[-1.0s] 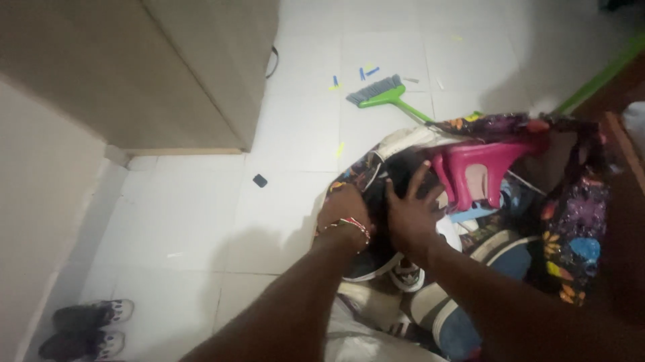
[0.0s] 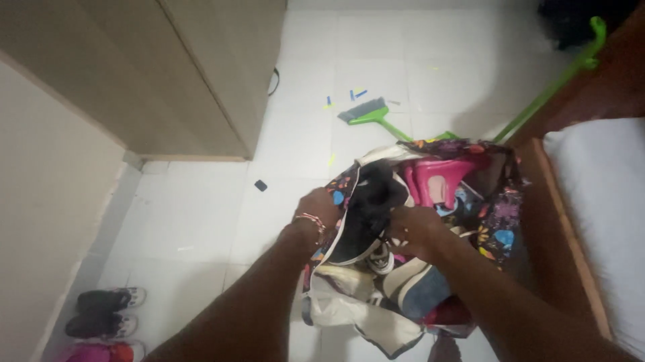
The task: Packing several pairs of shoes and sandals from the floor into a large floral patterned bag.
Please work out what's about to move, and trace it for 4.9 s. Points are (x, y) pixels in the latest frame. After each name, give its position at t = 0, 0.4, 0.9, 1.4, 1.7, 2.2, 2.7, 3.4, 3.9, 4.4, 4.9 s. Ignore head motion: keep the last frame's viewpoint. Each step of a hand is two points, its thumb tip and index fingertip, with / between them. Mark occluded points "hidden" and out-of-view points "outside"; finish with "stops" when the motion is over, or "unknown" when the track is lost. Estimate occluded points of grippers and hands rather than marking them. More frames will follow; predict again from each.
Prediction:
large floral patterned bag: (413, 246) (400, 277) (400, 277) (400, 277) (400, 277) (400, 277) (400, 277) hidden hidden hidden hidden
left hand: (340, 199)/(329, 200) (311, 175)/(317, 178) (229, 89)/(243, 91) outside/(17, 23) outside unknown
right hand: (398, 217)/(386, 218) (437, 196)/(420, 197) (474, 103)/(452, 113) outside/(372, 4) outside outside unknown

